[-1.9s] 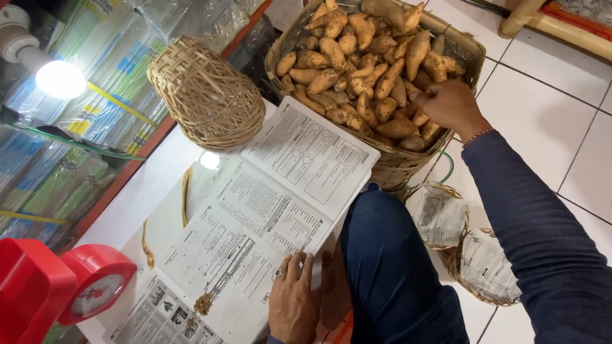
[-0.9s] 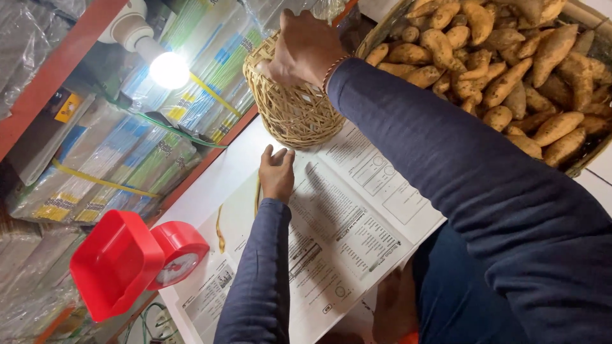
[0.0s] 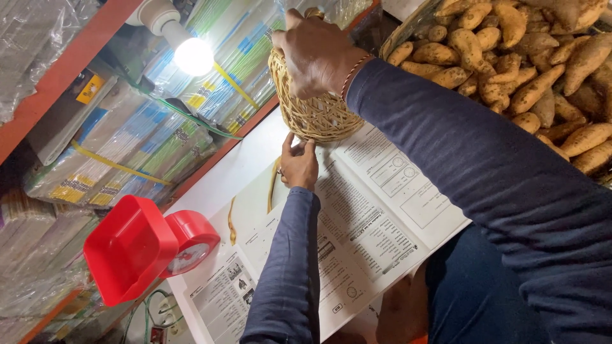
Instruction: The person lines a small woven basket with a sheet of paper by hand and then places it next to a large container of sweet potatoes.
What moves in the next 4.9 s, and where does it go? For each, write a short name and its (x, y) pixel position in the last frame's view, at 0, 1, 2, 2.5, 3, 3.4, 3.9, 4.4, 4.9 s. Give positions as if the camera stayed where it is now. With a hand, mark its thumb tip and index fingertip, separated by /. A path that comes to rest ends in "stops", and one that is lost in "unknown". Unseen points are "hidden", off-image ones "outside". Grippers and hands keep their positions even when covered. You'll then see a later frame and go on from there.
small woven bamboo basket: (311, 86) (311, 79) (318, 58) (296, 58) (319, 28) (417, 69) (389, 215) (251, 291) (250, 293)
left hand: (310, 138)/(292, 132) (305, 138)/(291, 131) (306, 148)/(284, 138) (328, 140)/(273, 123) (315, 164)/(289, 146) (322, 163)/(345, 153) (320, 269)/(313, 232) outside/(218, 320) outside/(206, 314)
right hand: (293, 82)/(275, 41) (272, 68)/(281, 75) (306, 31)/(282, 13) (309, 22)/(288, 19) outside (502, 101)/(506, 97) (480, 257)/(471, 269) (426, 190)/(453, 162) (446, 189)/(486, 172)

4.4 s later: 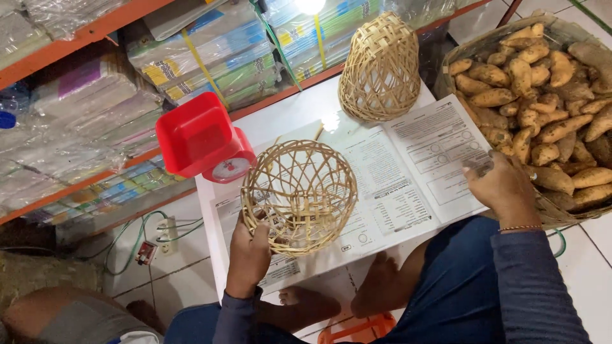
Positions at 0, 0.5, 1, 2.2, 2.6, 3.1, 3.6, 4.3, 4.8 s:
printed paper sheet: (413, 175) (410, 173) (409, 171) (416, 156) (415, 152) (413, 151) (415, 151) (415, 151) (408, 156)
left hand: (262, 223)/(264, 212) (256, 226)/(250, 208) (347, 285)/(340, 287) (473, 163)/(456, 171) (452, 163)/(449, 167) (446, 170)/(438, 177) (447, 158)/(450, 172) (453, 173)/(428, 186) (472, 200)/(458, 185)
right hand: (464, 166)/(490, 154) (473, 179)/(511, 176) (499, 184)/(510, 168) (474, 172)/(485, 160) (459, 173)/(467, 169) (475, 176)/(477, 164) (458, 185)/(459, 176) (494, 163)/(517, 148) (458, 154)/(469, 162)

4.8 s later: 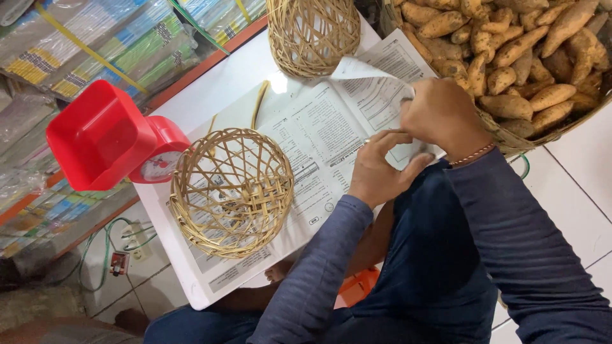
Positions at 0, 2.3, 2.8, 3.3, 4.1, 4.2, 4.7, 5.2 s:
small woven bamboo basket: (232, 192) (232, 192) (232, 192) (232, 192) (232, 192) (232, 192) (232, 192) (200, 199)
printed paper sheet: (354, 119) (282, 133) (287, 166) (306, 152) (242, 195) (234, 202) (234, 207) (252, 192)
left hand: (428, 158)/(413, 142) (174, 182)/(168, 157) (182, 218)/(155, 193) (125, 289)/(141, 258) (170, 238)/(177, 226) (169, 237)/(177, 225) (243, 316)/(218, 284) (246, 255)/(241, 221)

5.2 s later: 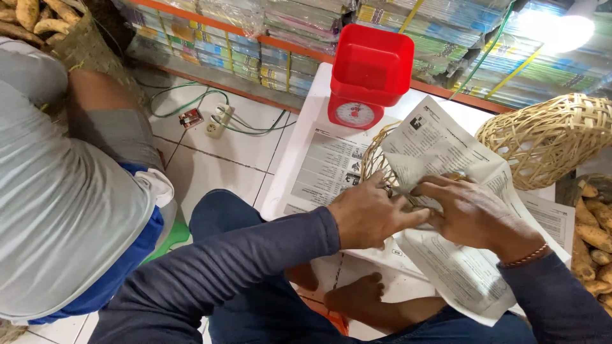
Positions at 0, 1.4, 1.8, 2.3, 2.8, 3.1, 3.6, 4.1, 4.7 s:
small woven bamboo basket: (384, 164) (420, 166) (428, 148) (429, 147) hidden hidden hidden (416, 169) (415, 178)
printed paper sheet: (457, 205) (441, 232) (435, 231) (428, 238) (443, 242) (428, 225) (422, 230) (423, 218) (426, 209)
left hand: (394, 232)/(423, 212) (406, 195)/(394, 174) (398, 158)/(382, 157) (398, 168)/(379, 162) (403, 177)/(400, 162) (391, 170)/(382, 157) (384, 183)/(365, 156) (417, 250)/(395, 220) (390, 252)/(375, 221)
right hand: (418, 211)/(415, 203) (426, 259)/(423, 233) (427, 263)/(423, 238) (474, 212)/(491, 191) (515, 240)/(509, 231) (495, 212)/(497, 199) (416, 229)/(411, 195) (405, 226)/(402, 207) (399, 221)/(402, 214)

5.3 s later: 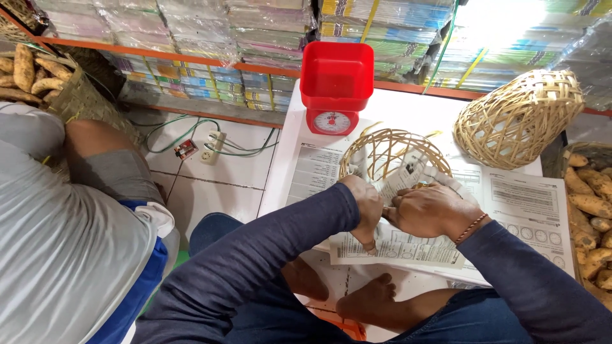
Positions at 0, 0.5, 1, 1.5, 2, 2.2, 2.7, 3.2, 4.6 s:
small woven bamboo basket: (394, 174) (403, 176) (403, 176) (400, 176) (404, 173) (404, 174) (406, 175) (402, 174) (395, 168)
printed paper sheet: (402, 210) (402, 213) (405, 218) (410, 221) (411, 219) (410, 222) (408, 230) (425, 212) (404, 210)
printed paper sheet: (492, 215) (492, 215) (492, 215) (492, 215) (492, 215) (492, 215) (492, 215) (492, 215) (500, 225)
left hand: (373, 250)/(364, 217) (344, 208)/(361, 198) (351, 193)/(355, 199) (357, 208)/(352, 211) (361, 196)/(357, 206) (361, 196)/(353, 205) (362, 199)/(367, 205) (364, 206)/(357, 209) (355, 177)/(368, 176)
right hand: (386, 215)/(395, 219) (386, 206)/(398, 205) (390, 209)/(398, 221) (381, 210)/(395, 216) (394, 213)/(405, 213) (393, 211)/(405, 220) (392, 197)/(397, 196) (383, 247)/(392, 211) (558, 261)/(582, 267)

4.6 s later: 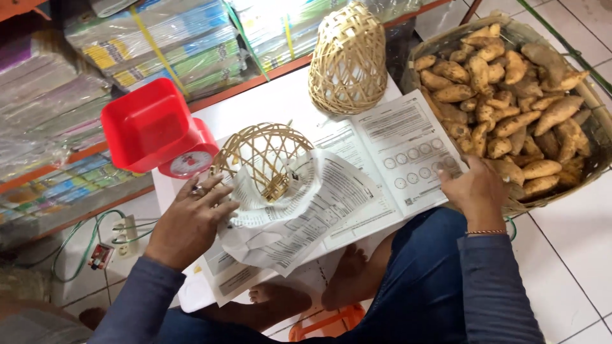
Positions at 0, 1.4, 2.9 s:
printed paper sheet: (378, 170) (380, 157) (375, 156)
left hand: (223, 214)/(238, 204) (437, 166)/(435, 168) (443, 191)/(437, 184)
right hand: (439, 169)/(461, 160) (447, 184)/(443, 187) (422, 152)/(437, 153)

